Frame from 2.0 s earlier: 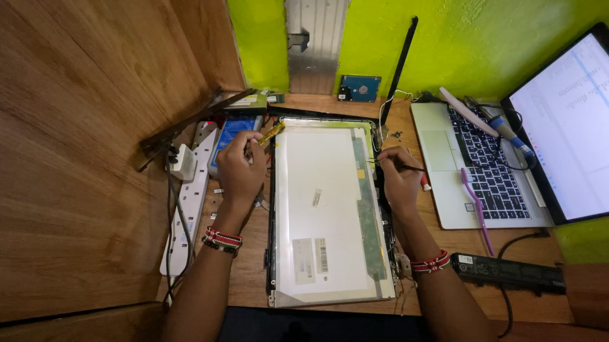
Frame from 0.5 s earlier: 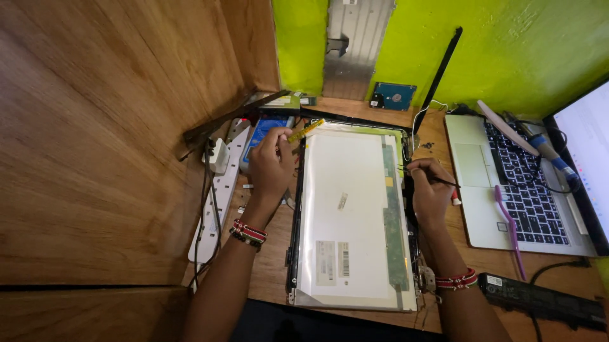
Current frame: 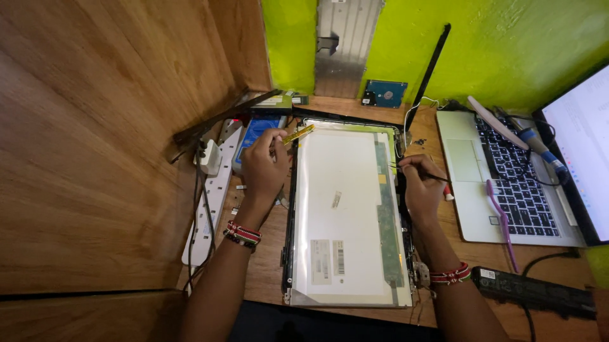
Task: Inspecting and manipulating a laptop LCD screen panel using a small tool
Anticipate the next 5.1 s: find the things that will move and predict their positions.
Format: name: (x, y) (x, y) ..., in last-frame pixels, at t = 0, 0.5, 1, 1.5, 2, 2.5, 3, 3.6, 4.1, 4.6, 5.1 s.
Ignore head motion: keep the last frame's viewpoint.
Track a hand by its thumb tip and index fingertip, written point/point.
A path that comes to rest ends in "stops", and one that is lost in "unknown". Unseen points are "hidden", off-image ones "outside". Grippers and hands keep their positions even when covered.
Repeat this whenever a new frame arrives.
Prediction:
narrow yellow circuit strip with cable: (295, 135) (296, 135) (297, 135) (297, 134) (287, 132) (285, 130) (276, 124) (283, 127) (288, 126) (294, 126) (295, 124)
left hand: (277, 137)/(287, 134) (280, 138)/(287, 133) (281, 138)/(288, 133) (278, 138)/(287, 134) (267, 137)/(275, 133) (264, 136)/(271, 133) (254, 133)/(264, 128) (262, 137)/(269, 130) (265, 135)/(273, 130) (271, 137)/(279, 132) (276, 142)/(285, 133)
right hand: (406, 168)/(400, 164) (406, 166)/(400, 164) (405, 166)/(400, 163) (406, 167)/(400, 163) (405, 167)/(400, 162) (406, 166)/(400, 161) (405, 166)/(400, 163) (407, 161)/(408, 157) (418, 153)/(409, 151) (404, 157)/(398, 154) (401, 159)/(399, 154)

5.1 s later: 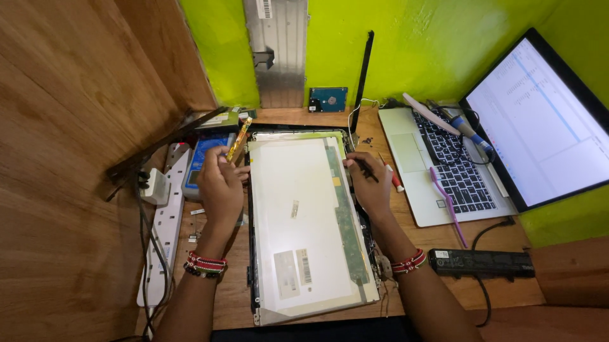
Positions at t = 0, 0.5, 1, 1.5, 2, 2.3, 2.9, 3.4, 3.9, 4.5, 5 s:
narrow yellow circuit strip with cable: (239, 140) (241, 141) (242, 143) (246, 142) (248, 142) (250, 142) (230, 134) (224, 142) (222, 169) (219, 203) (228, 228)
left hand: (221, 161)/(231, 151) (220, 160)/(229, 151) (222, 161)/(230, 150) (224, 162)/(233, 151) (224, 162)/(232, 151) (226, 161)/(234, 151) (214, 156)/(214, 147) (218, 159)/(219, 146) (239, 169)/(244, 164) (218, 223)/(214, 211) (229, 263)/(228, 244)

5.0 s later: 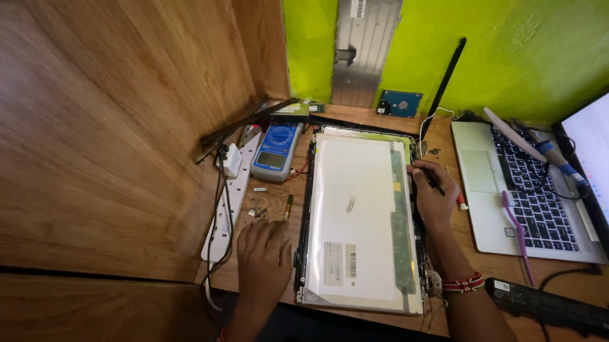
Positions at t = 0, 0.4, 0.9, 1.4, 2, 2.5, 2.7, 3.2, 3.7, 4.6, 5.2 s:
black tweezers: (430, 179) (430, 179) (430, 179) (428, 177) (428, 178) (429, 180) (429, 179) (437, 179) (441, 173) (457, 173) (446, 174)
narrow yellow circuit strip with cable: (287, 209) (281, 218) (275, 180) (283, 187) (270, 209) (263, 209) (260, 209) (254, 209) stops
left hand: (286, 240)/(288, 223) (273, 225)/(272, 218) (272, 189)/(272, 181) (276, 205)/(277, 190) (284, 233)/(279, 215) (299, 209)/(295, 199) (301, 182)/(294, 168) (305, 178)/(305, 177) (299, 179)/(307, 177) stops
right hand: (417, 171)/(413, 164) (417, 172)/(413, 166) (416, 171)/(413, 165) (415, 170)/(413, 164) (415, 171)/(411, 165) (413, 172)/(412, 165) (415, 172)/(414, 165) (423, 165)/(419, 160) (426, 168)/(429, 163) (451, 167)/(443, 169) (433, 164)/(437, 170)

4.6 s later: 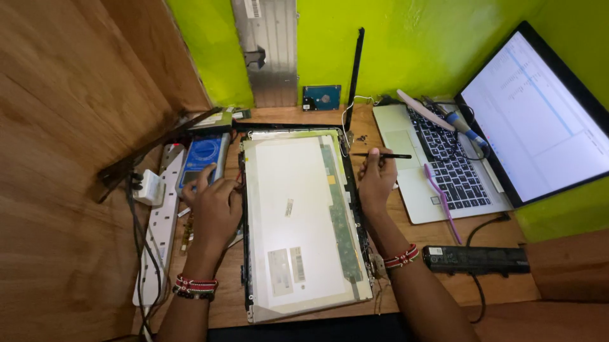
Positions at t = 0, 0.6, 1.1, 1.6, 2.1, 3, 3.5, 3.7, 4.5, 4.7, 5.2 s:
black tweezers: (382, 156) (373, 158) (375, 158) (374, 160) (371, 163) stops
right hand: (376, 151)/(369, 154) (360, 151)/(365, 155) (363, 149)/(365, 153) (362, 149)/(358, 154) (355, 152)/(360, 154) (356, 157)/(359, 159) stops

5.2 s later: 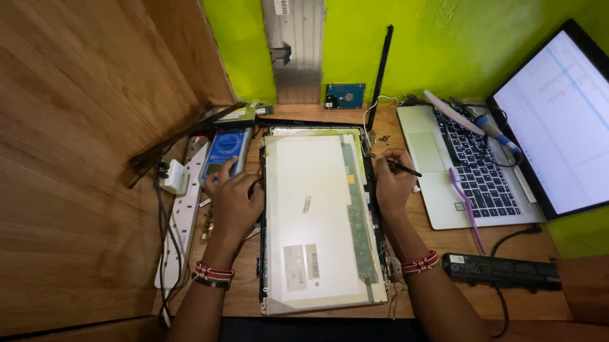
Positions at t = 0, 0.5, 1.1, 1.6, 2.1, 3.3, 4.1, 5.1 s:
black tweezers: (396, 165) (384, 164) (379, 162) (369, 161) (370, 159) (385, 159) (384, 162) (386, 150)
left hand: (256, 187)/(260, 181) (255, 185)/(260, 181) (270, 184)/(266, 178) (271, 183)/(265, 177) (257, 182)/(260, 174) (264, 177)/(267, 169) (267, 183)/(263, 171) (274, 183)/(263, 154)
right hand: (378, 157)/(381, 157) (369, 154)/(369, 154) (366, 155)/(370, 153) (361, 158)/(361, 153) (363, 154)/(362, 151) (372, 153)/(369, 147) (374, 160)/(361, 152) (382, 154)/(372, 146)

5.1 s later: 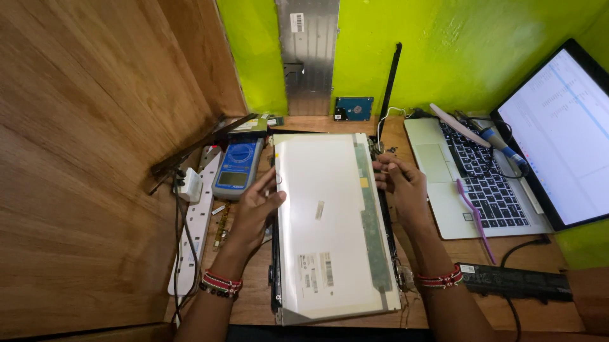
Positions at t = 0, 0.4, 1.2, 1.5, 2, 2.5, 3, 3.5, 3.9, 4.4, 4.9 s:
white LCD screen panel: (332, 224) (327, 219) (294, 183) (302, 191) (312, 205) (307, 199) (310, 190) (314, 194) stops
black tweezers: (395, 161) (393, 162) (398, 153) (398, 155) (385, 156) (378, 157) (386, 163) (386, 164) (386, 165) (397, 174) (392, 174)
left hand: (288, 193)/(276, 164) (276, 191)/(265, 166) (235, 174)/(222, 153) (245, 174)/(229, 151) (257, 178)/(253, 163) (250, 174)/(261, 167) (258, 158)/(261, 152) (260, 164)/(266, 154) (262, 165)/(267, 154) (260, 161)/(266, 157) (269, 160)/(272, 160)
right hand: (392, 165)/(381, 157) (389, 160)/(381, 155) (408, 156)/(396, 155) (405, 157)/(394, 156) (397, 163)/(385, 154) (380, 168)/(374, 160) (386, 167)/(377, 152) (381, 170)/(375, 156) (382, 166)/(377, 154) (385, 164)/(386, 161) (376, 168)/(377, 159)

